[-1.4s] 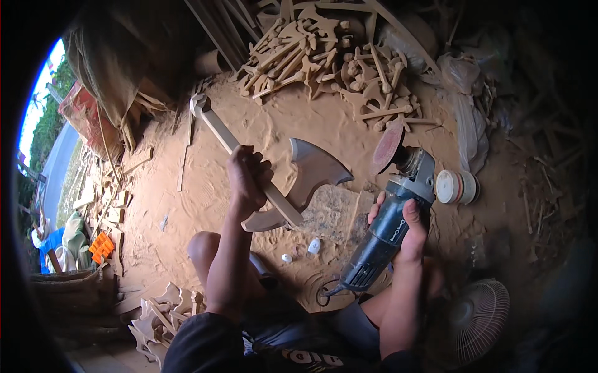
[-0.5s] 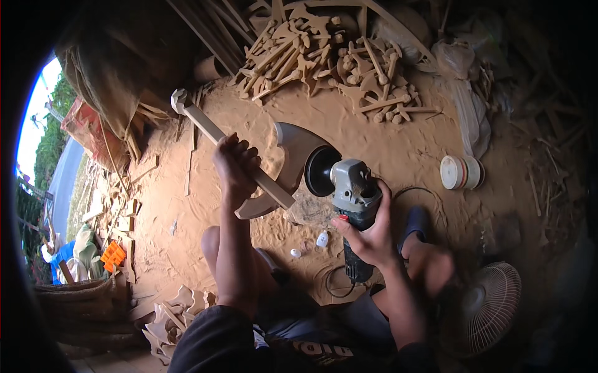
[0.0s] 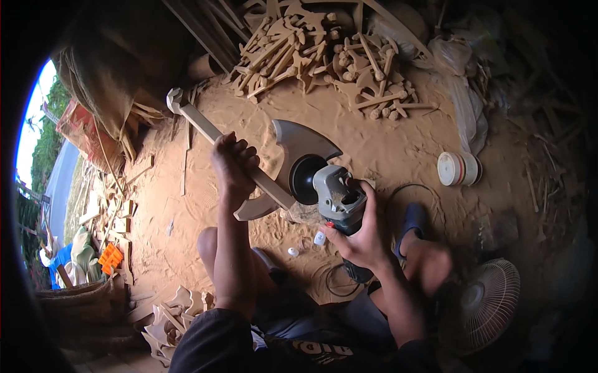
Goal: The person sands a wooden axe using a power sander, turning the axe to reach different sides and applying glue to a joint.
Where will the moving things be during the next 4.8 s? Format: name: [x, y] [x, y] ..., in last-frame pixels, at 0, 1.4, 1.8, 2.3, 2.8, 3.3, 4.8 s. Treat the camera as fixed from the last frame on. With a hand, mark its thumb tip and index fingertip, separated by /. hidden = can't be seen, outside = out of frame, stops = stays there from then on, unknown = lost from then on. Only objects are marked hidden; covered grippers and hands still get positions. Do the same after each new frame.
wooden axe: [269, 185] [273, 189] [272, 188] [267, 188] [249, 186] [264, 187] [349, 208]
angle grinder power sander: [340, 203] [337, 204] [334, 205] [345, 196] [419, 202] [444, 208] [470, 230]
left hand: [232, 132]/[229, 146] [241, 133]/[235, 152] [239, 134]/[233, 150] [229, 136]/[226, 150] [202, 139]/[206, 151] [214, 137]/[218, 151] [331, 208]/[331, 205]
right hand: [327, 227]/[358, 180] [324, 227]/[355, 180] [323, 226]/[355, 180] [330, 220]/[364, 174] [435, 187]/[426, 169] [473, 194]/[457, 175] [498, 218]/[484, 198]

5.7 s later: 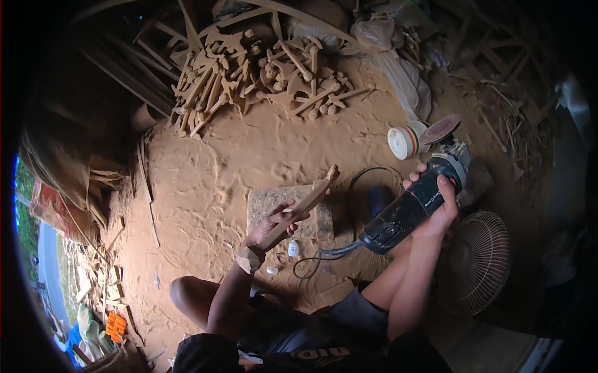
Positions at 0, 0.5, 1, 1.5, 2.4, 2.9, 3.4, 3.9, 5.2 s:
wooden axe: [306, 203] [312, 209] [278, 180] [261, 188] [243, 207] [247, 206] [304, 187] [297, 215] [298, 234]
angle grinder power sander: [419, 200] [419, 200] [419, 201] [415, 204] [402, 201] [402, 202] [417, 197] [381, 201] [310, 238]
left hand: [281, 213]/[296, 207] [300, 227]/[308, 217] [290, 225]/[294, 203] [262, 204]/[268, 189] [246, 187]/[244, 185] [255, 193]/[250, 187] [306, 200]/[301, 192] [271, 258]/[261, 237] [273, 259]/[272, 254]
right hand: [445, 178]/[429, 164] [445, 179]/[430, 163] [446, 177]/[430, 163] [443, 176]/[425, 165] [430, 172]/[411, 165] [430, 172]/[412, 168] [440, 174]/[424, 168] [382, 186]/[396, 171] [313, 252]/[320, 221]

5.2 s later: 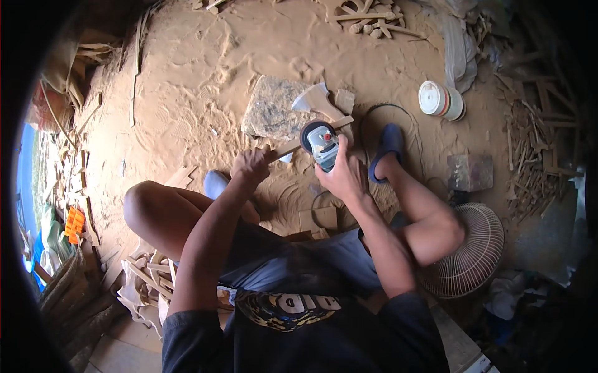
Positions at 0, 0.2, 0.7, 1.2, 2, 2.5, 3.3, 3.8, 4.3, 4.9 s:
wooden axe: [304, 140] [304, 141] [308, 140] [316, 135] [320, 132] [322, 131] [322, 122] [307, 130] [314, 128] [321, 124]
angle grinder power sander: [323, 149] [328, 147] [332, 142] [345, 132] [358, 123] [365, 121] [364, 132] [328, 140] [339, 137] [322, 146]
right hand: [321, 167]/[343, 135] [324, 163]/[347, 132] [328, 158]/[352, 129] [341, 149]/[365, 121] [351, 137]/[377, 113] [358, 135]/[382, 114] [358, 150]/[384, 121] [326, 158]/[346, 123] [334, 155]/[358, 124] [318, 167]/[344, 137]

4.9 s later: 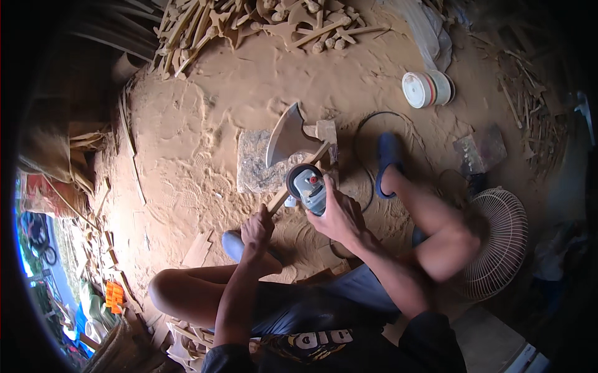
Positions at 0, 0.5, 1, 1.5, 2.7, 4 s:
wooden axe: [310, 162] [307, 161] [304, 159] [295, 166] [303, 167] [303, 166]
angle grinder power sander: [310, 191] [309, 188] [313, 187] [323, 181] [339, 168] [360, 179]
right hand: [312, 213]/[329, 175] [308, 210]/[329, 174] [315, 208]/[335, 173] [321, 204]/[343, 168] [336, 189]/[356, 154] [347, 165]/[372, 150]

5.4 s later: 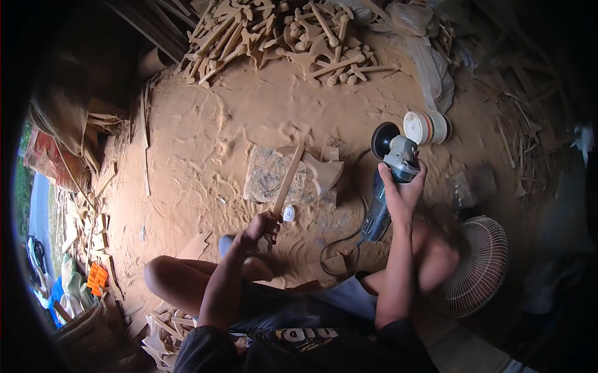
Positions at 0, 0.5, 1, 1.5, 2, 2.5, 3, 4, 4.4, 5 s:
wooden axe: [292, 169] [296, 180] [288, 197] [292, 192] [296, 186] [301, 181] [300, 178] [278, 181] [276, 187] [287, 176]
angle grinder power sander: [392, 175] [322, 182] [300, 194] [305, 187] [309, 174] [315, 166] [317, 160] [296, 190] [294, 194] [295, 207]
left hand: [279, 221]/[283, 222] [262, 225]/[258, 229] [262, 220]/[259, 229] [267, 222]/[261, 230] [271, 226]/[265, 230] [270, 227]/[264, 230] [268, 229]/[262, 231] [256, 209]/[255, 213] [258, 212]/[258, 214] [258, 219]/[256, 219]
right hand: [384, 166]/[409, 156] [314, 198]/[336, 165] [301, 210]/[310, 177] [306, 201]/[316, 169] [309, 190]/[320, 161] [313, 181]/[327, 152] [314, 174]/[329, 147] [299, 210]/[311, 172] [295, 213]/[307, 176] [295, 225]/[310, 188]

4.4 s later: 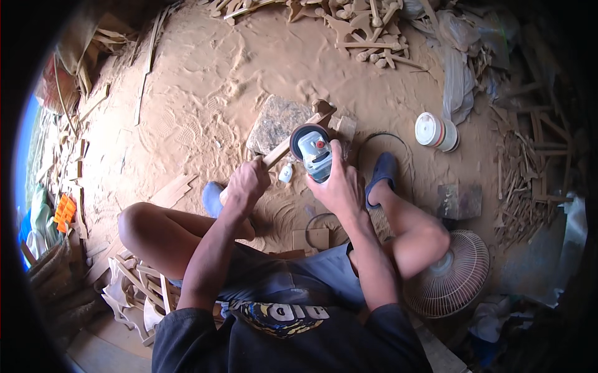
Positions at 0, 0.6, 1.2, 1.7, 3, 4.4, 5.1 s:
wooden axe: [290, 143] [302, 135] [302, 135] [300, 130] [287, 127] [287, 134] [287, 134]
angle grinder power sander: [316, 156] [313, 170] [305, 163] [311, 161] [313, 155] [329, 140] [343, 130]
left hand: [263, 165]/[261, 167] [259, 172]/[256, 171] [255, 175]/[251, 173] [253, 176]/[249, 173] stops
right hand: [311, 176]/[334, 141] [308, 189]/[333, 155] [300, 183]/[325, 151] [306, 182]/[330, 150] [308, 175]/[333, 145] [322, 159]/[351, 131] [332, 147]/[365, 125]

